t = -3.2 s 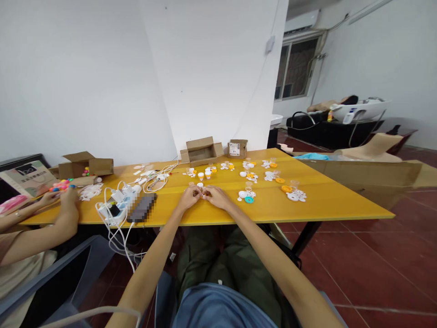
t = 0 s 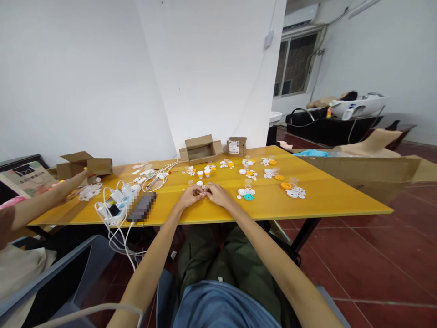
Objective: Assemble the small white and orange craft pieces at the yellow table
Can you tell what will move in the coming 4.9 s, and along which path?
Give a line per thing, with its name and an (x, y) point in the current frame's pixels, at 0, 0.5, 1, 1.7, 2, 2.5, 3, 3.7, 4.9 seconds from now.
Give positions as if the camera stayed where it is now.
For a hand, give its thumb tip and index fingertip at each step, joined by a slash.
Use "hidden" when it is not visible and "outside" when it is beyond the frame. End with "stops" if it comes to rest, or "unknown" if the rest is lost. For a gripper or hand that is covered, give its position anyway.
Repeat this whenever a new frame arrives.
left hand: (206, 196)/(203, 195) (206, 196)/(203, 196) (207, 196)/(203, 196) (206, 196)/(203, 196) (207, 196)/(203, 196) (207, 196)/(203, 195) (206, 194)/(204, 192) (185, 184)/(185, 180) (189, 189)/(187, 183)
right hand: (205, 194)/(202, 195) (205, 193)/(202, 196) (205, 194)/(203, 196) (205, 194)/(202, 195) (205, 193)/(203, 195) (206, 190)/(203, 192) (208, 186)/(205, 188) (209, 187)/(206, 189) (201, 188)/(197, 186)

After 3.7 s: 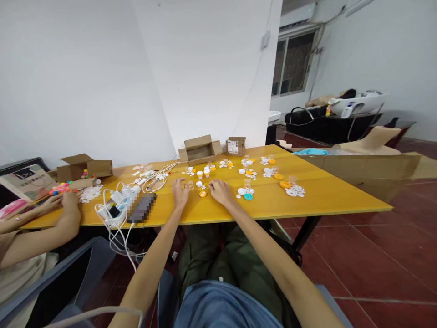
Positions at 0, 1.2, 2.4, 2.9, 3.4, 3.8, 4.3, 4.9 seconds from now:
left hand: (185, 185)/(185, 181) (190, 189)/(187, 184) (196, 190)/(198, 186) stops
right hand: (209, 187)/(206, 189) (202, 188)/(197, 187) (201, 189)/(196, 192) stops

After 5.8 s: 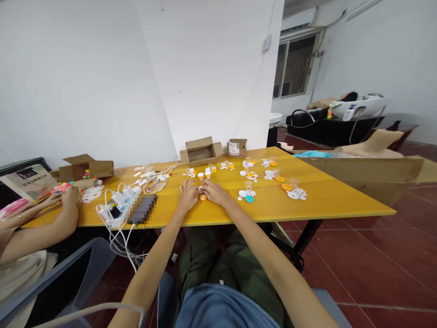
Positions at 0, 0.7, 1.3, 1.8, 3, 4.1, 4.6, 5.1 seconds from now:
left hand: (195, 193)/(200, 191) (196, 192)/(201, 192) (197, 192)/(200, 192) (197, 191)/(199, 190) (209, 200)/(203, 196) stops
right hand: (202, 191)/(199, 194) (201, 192)/(198, 196) (201, 192)/(199, 195) (203, 188)/(201, 191) (209, 187)/(207, 188) (205, 194)/(202, 199) stops

